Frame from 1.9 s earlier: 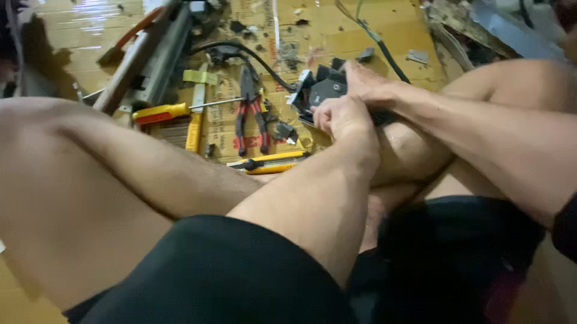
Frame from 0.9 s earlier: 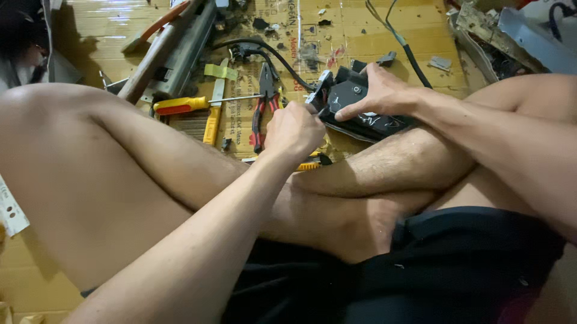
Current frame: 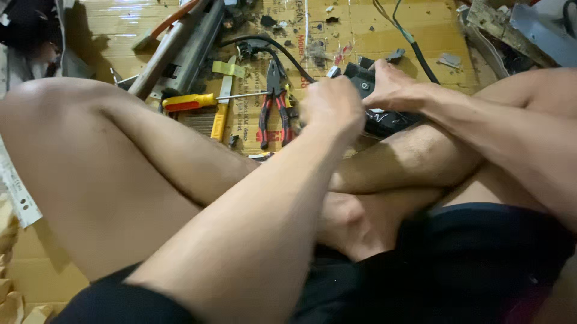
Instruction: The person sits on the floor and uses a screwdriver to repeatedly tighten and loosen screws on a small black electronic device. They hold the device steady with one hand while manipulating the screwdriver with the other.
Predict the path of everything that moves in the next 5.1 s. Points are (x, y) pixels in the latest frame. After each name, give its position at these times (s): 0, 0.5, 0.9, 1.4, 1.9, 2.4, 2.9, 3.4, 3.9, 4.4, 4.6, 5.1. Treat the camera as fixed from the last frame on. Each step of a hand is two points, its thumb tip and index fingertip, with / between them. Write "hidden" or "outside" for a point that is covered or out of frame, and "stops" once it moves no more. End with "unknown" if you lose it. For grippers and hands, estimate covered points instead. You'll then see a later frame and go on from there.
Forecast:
wooden-handled screwdriver: hidden hidden hidden hidden (318, 106) hidden hidden hidden hidden hidden hidden (310, 96)
left hand: (345, 98)/(340, 106) (342, 100)/(340, 107) (312, 115)/(312, 119) (326, 125)/(320, 129) (315, 103)/(312, 106) (329, 106)/(326, 116) (339, 113)/(319, 110) (331, 112)/(313, 104) (333, 100)/(322, 98) (339, 118)/(355, 118) (332, 108)/(326, 108) (305, 108)/(306, 115)
right hand: (352, 114)/(372, 78) (356, 112)/(376, 80) (346, 116)/(375, 78) (347, 117)/(375, 76) (347, 117)/(376, 78) (348, 118)/(376, 78) (346, 114)/(377, 70) (346, 113)/(376, 73) (346, 113)/(375, 79) (350, 110)/(380, 71) stops

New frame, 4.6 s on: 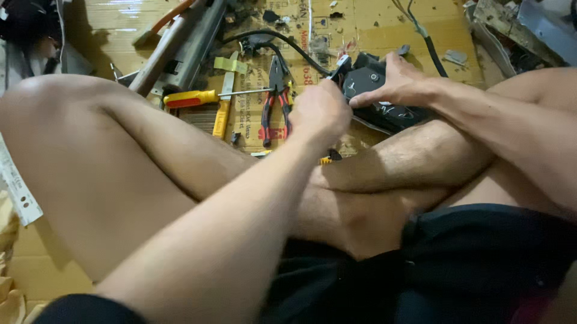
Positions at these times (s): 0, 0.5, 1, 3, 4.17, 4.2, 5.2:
left hand: (334, 102)/(328, 102) (306, 103)/(307, 110) (347, 97)/(330, 102) (350, 101)/(338, 100) (309, 89)/(315, 97) (316, 91)/(318, 100) (308, 119)/(313, 126)

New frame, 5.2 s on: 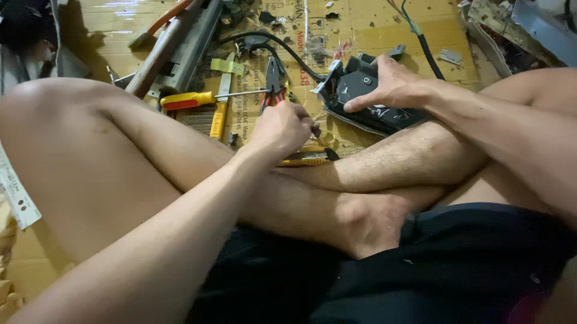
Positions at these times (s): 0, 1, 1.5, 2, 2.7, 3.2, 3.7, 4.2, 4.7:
yellow and red screwdriver: (202, 98) (258, 74) (299, 119) (300, 116) (307, 107) (310, 109) (313, 111) (309, 116) (304, 122)
left hand: (306, 119)/(311, 126) (274, 93)/(260, 99) (306, 118)/(298, 131) (304, 117)/(300, 128) (308, 102)/(312, 103) (316, 114)/(306, 128) (312, 103)/(319, 111) (309, 117)/(309, 121) (316, 113)/(313, 114)
right hand: (346, 109)/(377, 66) (353, 105)/(380, 58) (347, 108)/(375, 57) (347, 102)/(375, 55) (345, 105)/(375, 45) (348, 104)/(376, 50) (344, 105)/(372, 57) (348, 103)/(377, 56) (347, 102)/(381, 52)

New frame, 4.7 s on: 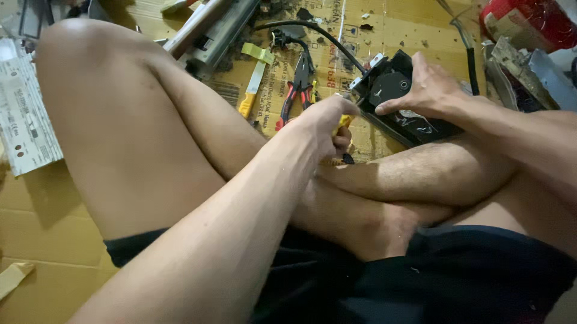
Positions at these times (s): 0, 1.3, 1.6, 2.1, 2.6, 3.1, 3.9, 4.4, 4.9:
yellow and red screwdriver: (343, 121) (351, 124) hidden hidden hidden hidden hidden (353, 127) hidden
left hand: (352, 116)/(349, 116) (372, 97)/(366, 115) (348, 105)/(344, 112) (342, 110)/(343, 117) (337, 110)/(344, 98) (346, 111)/(345, 108) (338, 119)/(335, 98) (359, 112)/(357, 122) (341, 124)/(340, 129)

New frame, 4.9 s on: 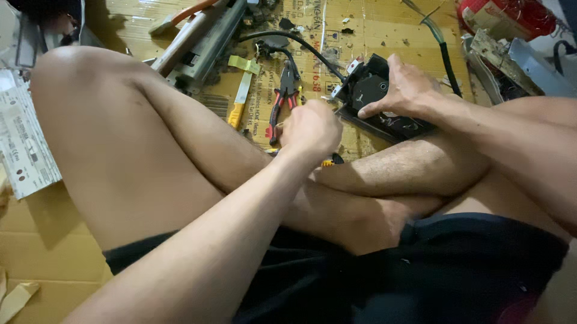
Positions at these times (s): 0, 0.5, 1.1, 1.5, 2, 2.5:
left hand: (324, 125)/(324, 130) (317, 118)/(318, 125) (328, 121)/(332, 136) (336, 120)/(329, 123) (336, 138)/(326, 132) (329, 119)/(333, 124)

